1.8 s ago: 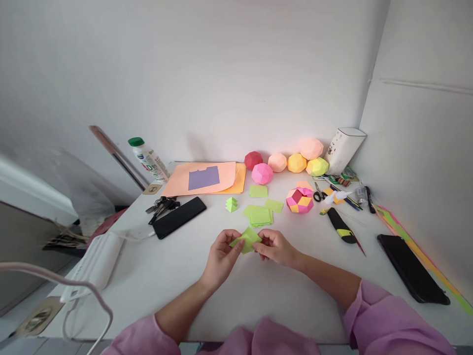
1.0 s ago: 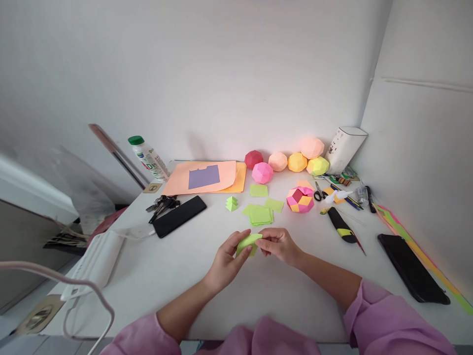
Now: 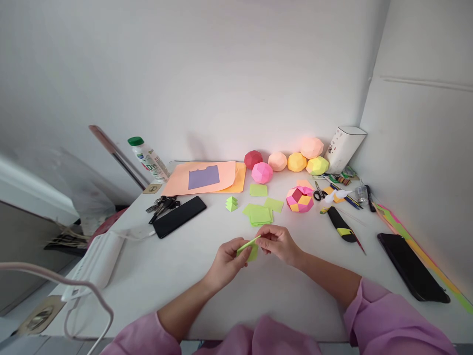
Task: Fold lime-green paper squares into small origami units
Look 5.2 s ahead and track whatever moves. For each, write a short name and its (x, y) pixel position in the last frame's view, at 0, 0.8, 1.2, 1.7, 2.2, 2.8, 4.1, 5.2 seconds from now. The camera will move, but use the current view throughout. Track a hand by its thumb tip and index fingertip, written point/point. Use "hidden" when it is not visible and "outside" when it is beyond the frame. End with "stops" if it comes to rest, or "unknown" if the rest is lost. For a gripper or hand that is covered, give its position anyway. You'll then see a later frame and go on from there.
left hand: (252, 247)/(256, 251) (253, 248)/(253, 254) (254, 247)/(255, 251) (250, 243)/(252, 247) (249, 244)/(253, 246) (248, 244)/(248, 249) (241, 239)/(239, 247) (246, 239)/(246, 247)
right hand: (258, 241)/(258, 241) (260, 239)/(261, 243) (256, 243)/(254, 243) (256, 243)/(253, 243) (255, 244)/(253, 245) (254, 246)/(251, 248) (265, 233)/(267, 236) (255, 241)/(259, 243)

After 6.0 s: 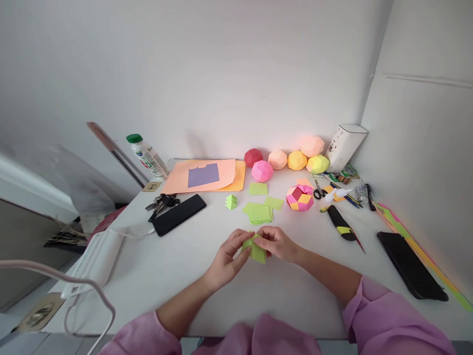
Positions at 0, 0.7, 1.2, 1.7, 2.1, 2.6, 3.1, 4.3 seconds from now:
left hand: (249, 248)/(257, 235) (251, 247)/(257, 241) (251, 247)/(257, 238) (252, 247)/(259, 239) (253, 247)/(261, 245) (255, 247)/(256, 242) (252, 244)/(251, 236) (248, 239)/(247, 247)
right hand: (255, 239)/(259, 245) (254, 243)/(258, 239) (256, 242)/(255, 240) (255, 241)/(256, 242) (256, 242)/(257, 245) (261, 229)/(261, 237) (254, 241)/(252, 239) (255, 244)/(252, 249)

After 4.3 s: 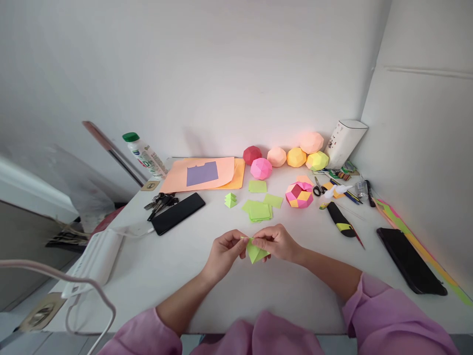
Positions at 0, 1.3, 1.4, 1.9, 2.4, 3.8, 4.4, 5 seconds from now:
lime-green origami paper square: (254, 251) (256, 252) (256, 252) (255, 253) (252, 246) (249, 245) stops
left hand: (248, 237)/(247, 245) (243, 238)/(241, 244) (244, 238)/(243, 242) (251, 246)/(248, 254) (241, 237)/(239, 246) (246, 242)/(247, 230) stops
right hand: (254, 242)/(252, 247) (255, 244)/(254, 249) (255, 244)/(254, 249) (257, 247)/(257, 250) (259, 234)/(258, 235) (255, 239)/(252, 236) stops

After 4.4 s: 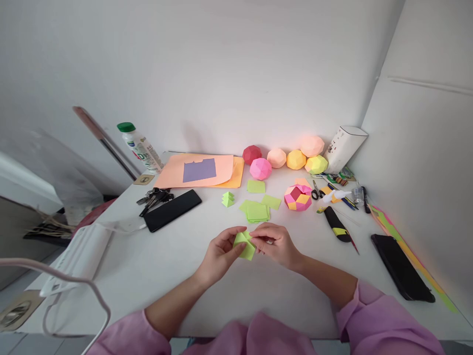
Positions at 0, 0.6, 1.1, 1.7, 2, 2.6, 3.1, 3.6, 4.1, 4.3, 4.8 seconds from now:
lime-green origami paper square: (245, 246) (245, 245) (242, 241) (245, 245) (246, 248) (247, 250) (248, 249) (248, 251) (248, 254) (246, 253) (248, 258)
left hand: (245, 243)/(245, 231) (245, 243)/(246, 232) (243, 240)/(245, 231) (245, 240)/(245, 243) (244, 240)/(244, 242) (245, 243)/(245, 243) (244, 241)/(244, 241) (247, 241)/(247, 244) (247, 242)/(245, 250) (245, 243)/(243, 250) (246, 246)/(237, 259)
right hand: (253, 242)/(248, 239) (253, 240)/(247, 236) (250, 247)/(245, 239) (251, 242)/(248, 239) (250, 242)/(249, 242) (249, 241)/(250, 242) (250, 242)/(251, 243) (251, 244)/(251, 247) (251, 246)/(254, 249) (251, 246)/(253, 251) (253, 250)/(258, 255)

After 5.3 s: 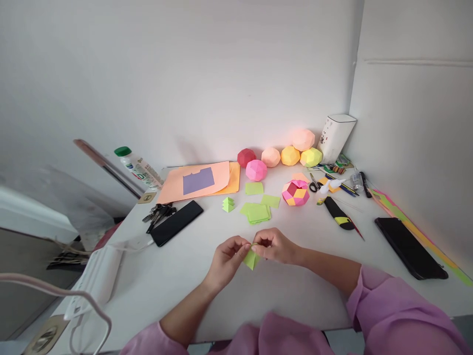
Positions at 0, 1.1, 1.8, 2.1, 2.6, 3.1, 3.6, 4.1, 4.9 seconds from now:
lime-green origami paper square: (251, 257) (247, 243) (248, 244) (248, 244) (248, 243) (248, 243) (246, 242) (249, 241) (248, 246)
left hand: (248, 244)/(247, 247) (246, 242)/(242, 231) (249, 244)/(247, 235) (249, 245)/(247, 235) (248, 245)/(247, 235) (248, 245)/(247, 235) (247, 243)/(246, 236) (247, 243)/(251, 242) (246, 244)/(249, 245)
right hand: (253, 249)/(260, 253) (253, 238)/(248, 234) (253, 240)/(248, 238) (253, 241)/(249, 239) (254, 242)/(249, 238) (254, 242)/(249, 239) (252, 249)/(249, 240) (251, 244)/(250, 241) (251, 243)/(252, 247)

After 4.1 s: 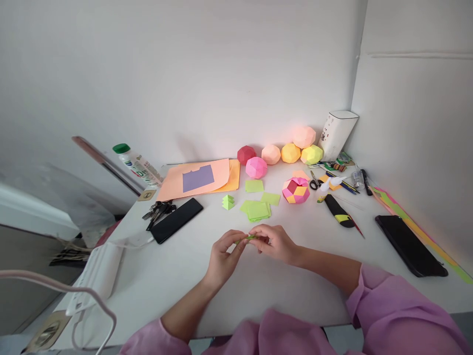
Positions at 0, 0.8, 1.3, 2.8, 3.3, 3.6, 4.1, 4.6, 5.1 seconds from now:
lime-green origami paper square: (249, 239) (248, 243) (248, 243) (253, 249) (254, 250) (253, 250) (251, 246) stops
left hand: (247, 241)/(251, 239) (246, 242)/(249, 242) (247, 242)/(249, 244) (250, 246)/(232, 258) (248, 246)/(233, 259) (248, 246)/(233, 258) (212, 226)/(210, 224) (185, 221)/(185, 208) (195, 223)/(195, 207)
right hand: (251, 242)/(250, 239) (251, 241)/(252, 245) (251, 243)/(252, 245) (257, 252)/(261, 251) (256, 252)/(260, 252) (256, 252)/(260, 252) (258, 247)/(262, 247) (258, 246)/(262, 245) (257, 244)/(263, 244)

